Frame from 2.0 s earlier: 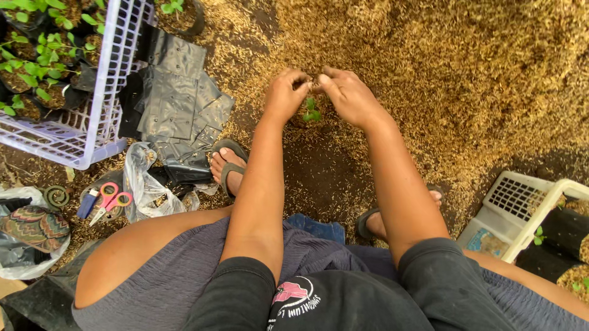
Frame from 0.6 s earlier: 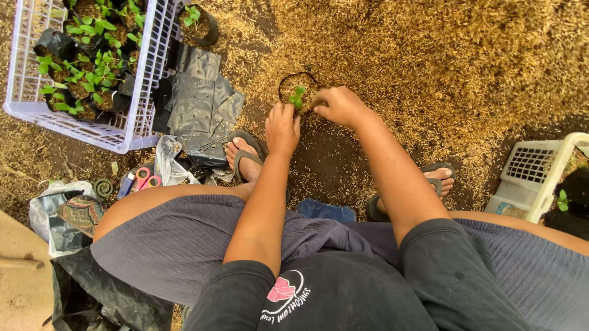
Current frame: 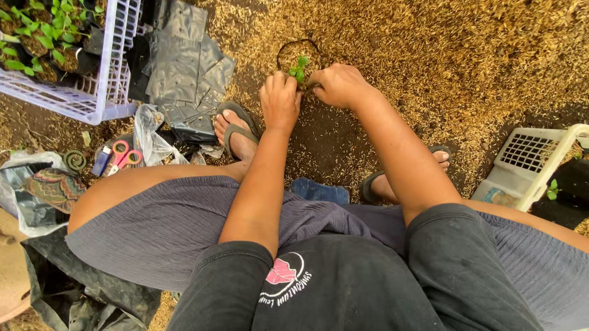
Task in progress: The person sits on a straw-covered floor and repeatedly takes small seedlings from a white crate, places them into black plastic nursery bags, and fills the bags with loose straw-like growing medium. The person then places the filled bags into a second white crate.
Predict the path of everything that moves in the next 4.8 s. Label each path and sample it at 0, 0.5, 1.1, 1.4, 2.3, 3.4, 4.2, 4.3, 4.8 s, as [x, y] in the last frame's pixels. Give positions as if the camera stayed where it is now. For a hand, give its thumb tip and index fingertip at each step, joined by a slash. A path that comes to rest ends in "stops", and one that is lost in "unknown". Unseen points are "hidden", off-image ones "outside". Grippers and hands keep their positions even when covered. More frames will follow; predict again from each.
left hand: [299, 94]/[294, 83] [294, 82]/[294, 79] [284, 73]/[274, 69] [281, 69]/[269, 56] [280, 67]/[274, 57] [280, 44]/[283, 37] [293, 40]/[292, 38] [293, 40]/[293, 38] [269, 56]/[270, 49]
right hand: [319, 88]/[311, 85] [323, 87]/[318, 88] [318, 79]/[314, 78] [323, 60]/[330, 62] [301, 88]/[292, 80] [318, 67]/[326, 57] [298, 51]/[300, 47] [298, 49]/[301, 49] [306, 71]/[311, 59]

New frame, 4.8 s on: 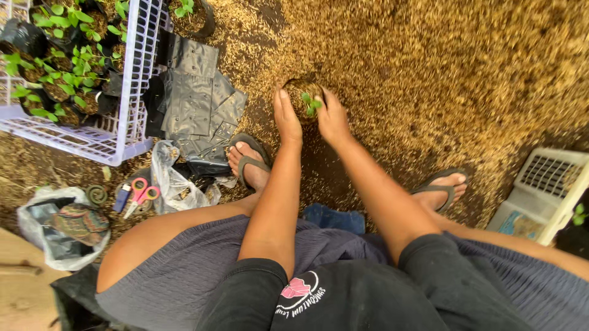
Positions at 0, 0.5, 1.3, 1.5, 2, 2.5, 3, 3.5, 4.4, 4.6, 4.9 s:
left hand: [280, 88]/[280, 79] [298, 81]/[298, 77] [276, 68]/[253, 51] [277, 74]/[263, 58] [290, 70]/[289, 63] [293, 86]/[281, 73] [302, 106]/[279, 88] [292, 82]/[291, 73] [291, 83]/[289, 76] [289, 83]/[289, 80] [278, 79]/[284, 73]
right hand: [317, 98]/[321, 86] [309, 98]/[309, 88] [369, 103]/[394, 81] [377, 105]/[392, 85] [331, 84]/[331, 68] [330, 103]/[328, 93] [328, 97]/[334, 90] [319, 84]/[315, 77] [308, 85]/[302, 83] [298, 82]/[304, 87] [322, 92]/[325, 81]

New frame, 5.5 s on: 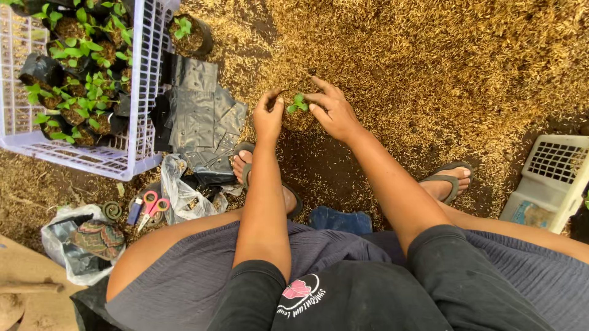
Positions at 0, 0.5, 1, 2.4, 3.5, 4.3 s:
left hand: [282, 95]/[279, 86] [290, 86]/[290, 84] [261, 85]/[266, 79] [290, 91]/[286, 84] [284, 114]/[263, 104] [274, 98]/[269, 87]
right hand: [312, 107]/[306, 93] [305, 95]/[304, 96] [337, 89]/[335, 74] [304, 120]/[309, 107] [293, 115]/[316, 85] [301, 105]/[308, 83]

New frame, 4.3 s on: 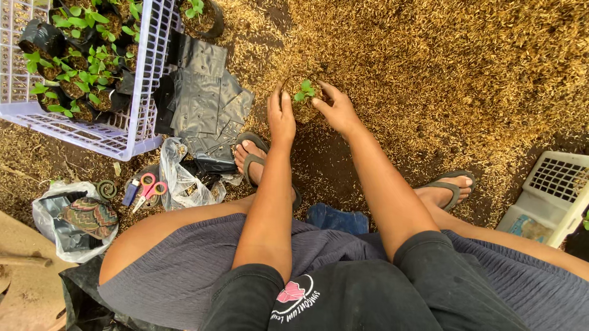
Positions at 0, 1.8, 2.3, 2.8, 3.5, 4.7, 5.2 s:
filled black nursery bag with seedling: [303, 99] [363, 63] hidden hidden [572, 324] [576, 314] outside
left hand: [284, 91]/[279, 79] [270, 68]/[275, 57] [288, 80]/[294, 80] [305, 80]/[308, 85] [318, 87]/[315, 88] [355, 116]/[350, 112] [454, 98]/[435, 61]
right hand: [310, 100]/[319, 78] [395, 44]/[388, 37] unknown

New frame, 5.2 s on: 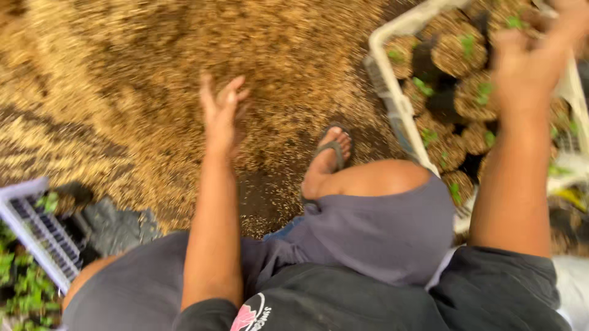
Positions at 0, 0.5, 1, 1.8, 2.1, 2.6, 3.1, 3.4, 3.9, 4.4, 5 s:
empty black plastic nursery bag: hidden hidden hidden [114, 201] [54, 189] outside [101, 66] [87, 47] [74, 55] [78, 57] [80, 62]
empty black plastic nursery bag: hidden hidden hidden [130, 212] [60, 197] [21, 129] [60, 113] [63, 37] [24, 80] [34, 78] [31, 83]
left hand: [231, 93]/[209, 79] outside unknown
right hand: [511, 47]/[534, 20] [216, 43]/outside [353, 44]/[353, 33] [345, 33]/[339, 15] [228, 82]/[217, 63] [75, 47]/[63, 21] [111, 50]/[110, 50] [91, 60]/[96, 51] [79, 58]/[86, 43] [90, 50]/[90, 38] [91, 53]/[90, 35]

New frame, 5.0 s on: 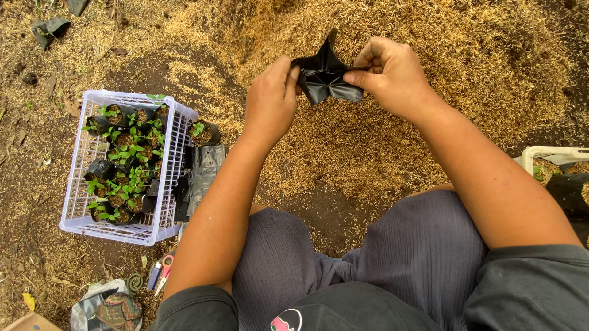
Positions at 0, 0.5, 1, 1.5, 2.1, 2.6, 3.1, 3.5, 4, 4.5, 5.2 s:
empty black plastic nursery bag: [343, 78] [359, 55] [366, 107] [183, 140] [186, 170] [241, 147] [374, 98] [359, 49] [319, 65] [329, 58] [328, 57]
empty black plastic nursery bag: [312, 75] [276, 62] [222, 189] hidden hidden hidden hidden hidden hidden hidden hidden
left hand: [293, 67]/[287, 76] [242, 66]/[244, 80] [213, 168]/[185, 150] [189, 152]/[183, 139] [182, 175]/[175, 171] [225, 149]/[219, 148] [362, 92]/[350, 85] [331, 64]/[324, 72] [329, 49]/[317, 68] [324, 61]/[315, 56] [298, 65]/[295, 58]
right hand: [350, 76]/[360, 68] [384, 67]/[392, 59] [376, 98]/[381, 95] [262, 128]/[264, 120] [273, 193]/[271, 178] [354, 161]/[334, 153] [396, 79]/[398, 68] [396, 43]/[410, 29] [329, 67]/[330, 64] [333, 60]/[337, 48] [361, 57]/[361, 51]

